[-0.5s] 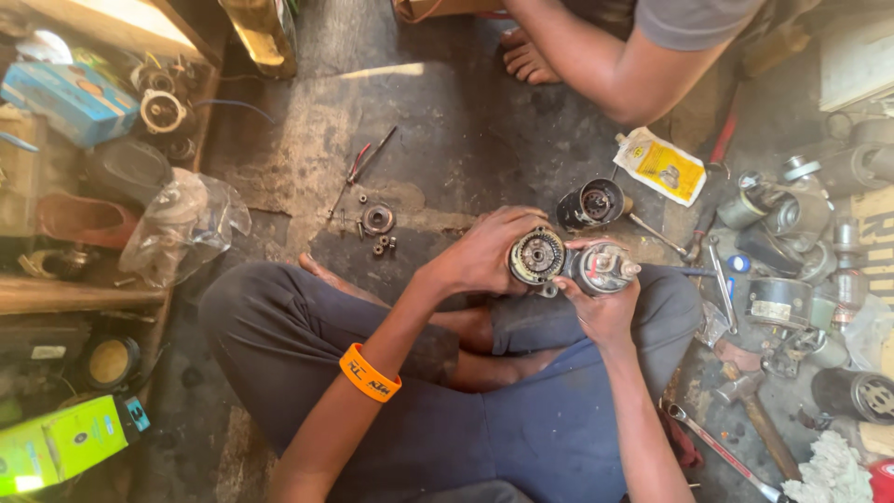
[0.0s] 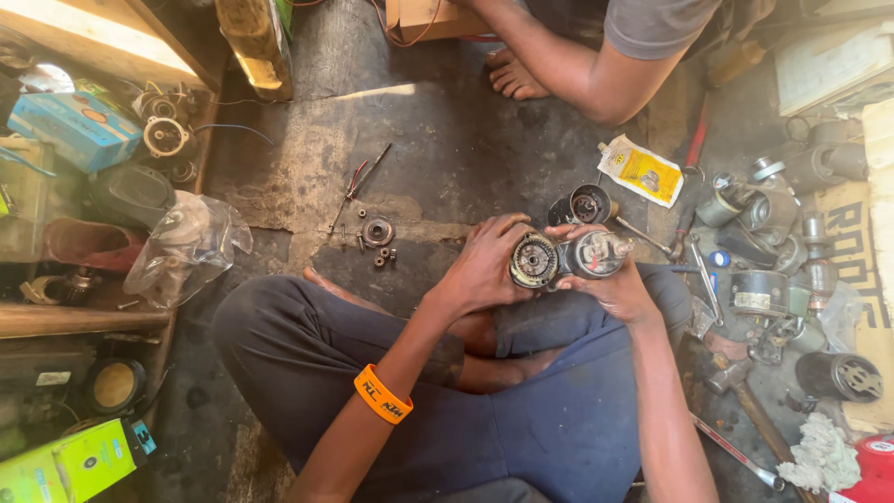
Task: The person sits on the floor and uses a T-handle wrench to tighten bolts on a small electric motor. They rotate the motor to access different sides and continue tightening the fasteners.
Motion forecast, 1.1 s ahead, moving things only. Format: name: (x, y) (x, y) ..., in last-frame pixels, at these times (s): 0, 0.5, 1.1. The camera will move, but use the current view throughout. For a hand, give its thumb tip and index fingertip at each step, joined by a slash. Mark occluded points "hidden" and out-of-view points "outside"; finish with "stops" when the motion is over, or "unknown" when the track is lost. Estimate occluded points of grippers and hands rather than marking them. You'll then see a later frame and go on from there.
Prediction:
starter motor with solenoid: (562, 258) (553, 259) (554, 275)
left hand: (531, 294)/(534, 232) (496, 288)/(483, 203) (302, 322)/(222, 304)
right hand: (562, 286)/(571, 240) (569, 291)/(586, 231) (639, 281)/(661, 267)

